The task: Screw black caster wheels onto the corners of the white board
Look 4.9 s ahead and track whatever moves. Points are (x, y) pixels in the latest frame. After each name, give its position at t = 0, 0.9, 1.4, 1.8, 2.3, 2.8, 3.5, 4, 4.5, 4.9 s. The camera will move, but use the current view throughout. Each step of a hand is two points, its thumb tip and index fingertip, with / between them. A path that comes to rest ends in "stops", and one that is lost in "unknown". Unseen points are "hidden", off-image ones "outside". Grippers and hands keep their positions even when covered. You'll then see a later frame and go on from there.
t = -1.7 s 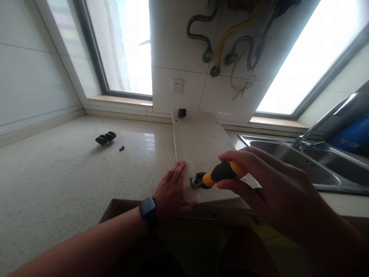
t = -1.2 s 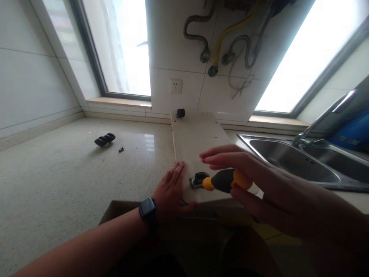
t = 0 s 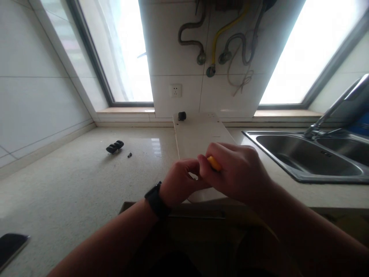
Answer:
yellow and black screwdriver: (211, 164) (215, 167) (220, 185) (211, 170) (208, 170) (216, 173) (281, 170) (239, 179) (236, 184) (229, 191)
white board: (205, 151) (205, 151) (205, 151) (205, 151) (205, 151) (205, 151) (205, 151) (205, 151) (212, 151) (213, 152)
black caster wheel: (206, 180) (206, 180) (206, 180) (206, 180) (206, 180) (206, 180) (203, 179) (202, 177) (202, 176) (194, 180)
left hand: (215, 181)/(210, 178) (216, 191)/(213, 176) (215, 191)/(221, 187) (210, 188)/(207, 180) (205, 184)/(205, 181) (207, 188)/(206, 181) (202, 195)/(207, 174) (199, 190)/(209, 170) (198, 190)/(202, 176) (199, 191)/(204, 174)
right hand: (201, 158)/(214, 168) (209, 178)/(215, 161) (226, 196)/(205, 185) (206, 177)/(204, 160) (213, 179)/(206, 166) (217, 180)/(218, 172) (327, 139)/(311, 139) (248, 151)/(244, 155) (241, 156)/(237, 159) (235, 161)/(230, 166)

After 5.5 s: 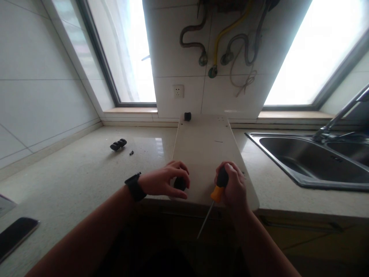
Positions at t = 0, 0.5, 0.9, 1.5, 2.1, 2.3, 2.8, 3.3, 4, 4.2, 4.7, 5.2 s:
yellow and black screwdriver: (217, 194) (214, 196) (222, 170) (205, 158) (207, 159) (207, 159) (208, 160) (208, 160) (204, 149) (205, 148) stops
black caster wheel: (180, 182) (176, 179) (170, 178) stops
left hand: (186, 199)/(189, 189) (175, 188)/(185, 176) (168, 186)/(175, 177) (167, 187)/(178, 173) (133, 153)/(131, 150) (131, 155)/(129, 152) (131, 153)/(131, 154) (131, 153)/(131, 153) (162, 148)/(162, 147) (168, 151)/(167, 149) (172, 154)/(171, 153) (173, 152)/(170, 152)
right hand: (226, 164)/(221, 169) (227, 167)/(222, 170) (230, 149)/(237, 149) (210, 141)/(212, 143) (212, 142)/(214, 144) (212, 142)/(213, 144) (212, 142)/(214, 144) (212, 141)/(215, 144) (218, 139)/(222, 141) (221, 138)/(224, 141) (222, 138)/(226, 141) (222, 135)/(230, 139)

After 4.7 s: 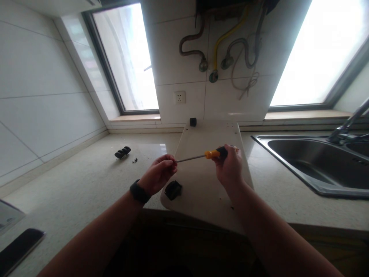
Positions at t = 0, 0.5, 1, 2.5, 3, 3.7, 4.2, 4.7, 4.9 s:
yellow and black screwdriver: (209, 155) (209, 153) (211, 151) (203, 167) (181, 161) (163, 156) (166, 163) stops
small screw: (175, 162) (174, 158) (174, 155) (179, 183) hidden hidden hidden hidden hidden
left hand: (173, 163)/(173, 161) (174, 160)/(172, 160) (169, 159)/(169, 159) (173, 196)/(174, 183) (172, 196)/(174, 183) (171, 195)/(173, 181) (174, 190)/(171, 173) (175, 173)/(175, 168) (172, 173)/(176, 170)
right hand: (226, 145)/(230, 147) (225, 142)/(234, 145) (230, 141)/(236, 145) (208, 161)/(225, 147) (182, 168)/(173, 144) (158, 166)/(149, 143) (166, 170)/(155, 153) (166, 165)/(155, 148) (169, 164)/(155, 140)

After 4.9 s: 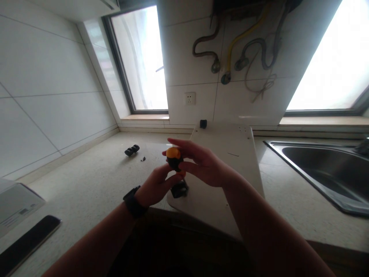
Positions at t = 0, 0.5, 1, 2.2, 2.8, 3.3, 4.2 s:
yellow and black screwdriver: (176, 164) (180, 162) (184, 165) (182, 167) (184, 164) (186, 166) (184, 164)
left hand: (182, 176)/(185, 173) (185, 176)/(189, 170) (189, 179)/(186, 170) (188, 184)/(189, 168) (189, 180)/(192, 172) (188, 178)/(189, 180) (186, 176)/(189, 171)
right hand: (181, 167)/(169, 143) (183, 171)/(174, 145) (177, 180)/(175, 158) (181, 179)/(177, 155) (186, 171)/(175, 147) (184, 174)/(181, 155) (186, 169)/(172, 145)

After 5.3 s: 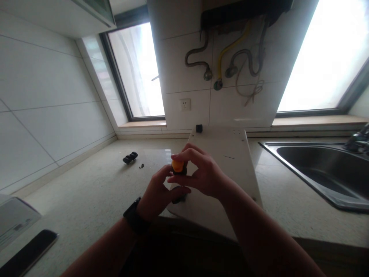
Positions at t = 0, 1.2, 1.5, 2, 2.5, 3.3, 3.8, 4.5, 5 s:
yellow and black screwdriver: (179, 171) (175, 169) (177, 174) (181, 171) (176, 172) (174, 171) (172, 168) (173, 163) (172, 160)
black caster wheel: (179, 198) (179, 198) (179, 198) (179, 198) (179, 198) (179, 198) (178, 190) (175, 185) (173, 184)
left hand: (187, 187)/(183, 172) (185, 182)/(186, 176) (185, 184)/(189, 179) (185, 183)/(186, 182) (184, 186)/(186, 176) (182, 182)/(183, 180) (183, 179)/(187, 167) (183, 173)/(186, 170) (182, 175)/(179, 166)
right hand: (170, 183)/(170, 162) (173, 180)/(171, 160) (176, 182)/(163, 162) (169, 177)/(181, 164) (174, 177)/(165, 163) (179, 174)/(162, 155) (169, 175)/(164, 160) (171, 164)/(156, 153) (157, 166)/(162, 154)

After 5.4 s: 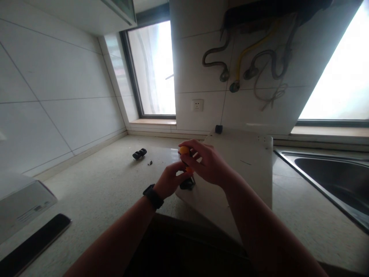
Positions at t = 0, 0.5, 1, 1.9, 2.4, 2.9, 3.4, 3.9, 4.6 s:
yellow and black screwdriver: (186, 159) (190, 158) (191, 158) (187, 156) (187, 155) (188, 157) (188, 153) stops
white board: (231, 170) (233, 171) (233, 171) (233, 171) (233, 171) (236, 170) stops
black caster wheel: (187, 184) (189, 182) (189, 182) (189, 182) (189, 182) (192, 177) (195, 177) (194, 173) (193, 173)
left hand: (192, 173)/(193, 169) (193, 171)/(194, 168) (194, 172)/(194, 169) (194, 168)/(198, 166) (195, 166)/(196, 161) (195, 166)/(199, 166) (198, 164)/(199, 158) (195, 164)/(200, 159) (195, 162)/(196, 164)
right hand: (182, 157)/(179, 149) (186, 154)/(185, 146) (184, 159)/(192, 151) (184, 160)/(182, 147) (183, 158)/(183, 145) (184, 158)/(184, 147) (185, 153)/(184, 141) (180, 155)/(188, 145) (186, 148)/(181, 140)

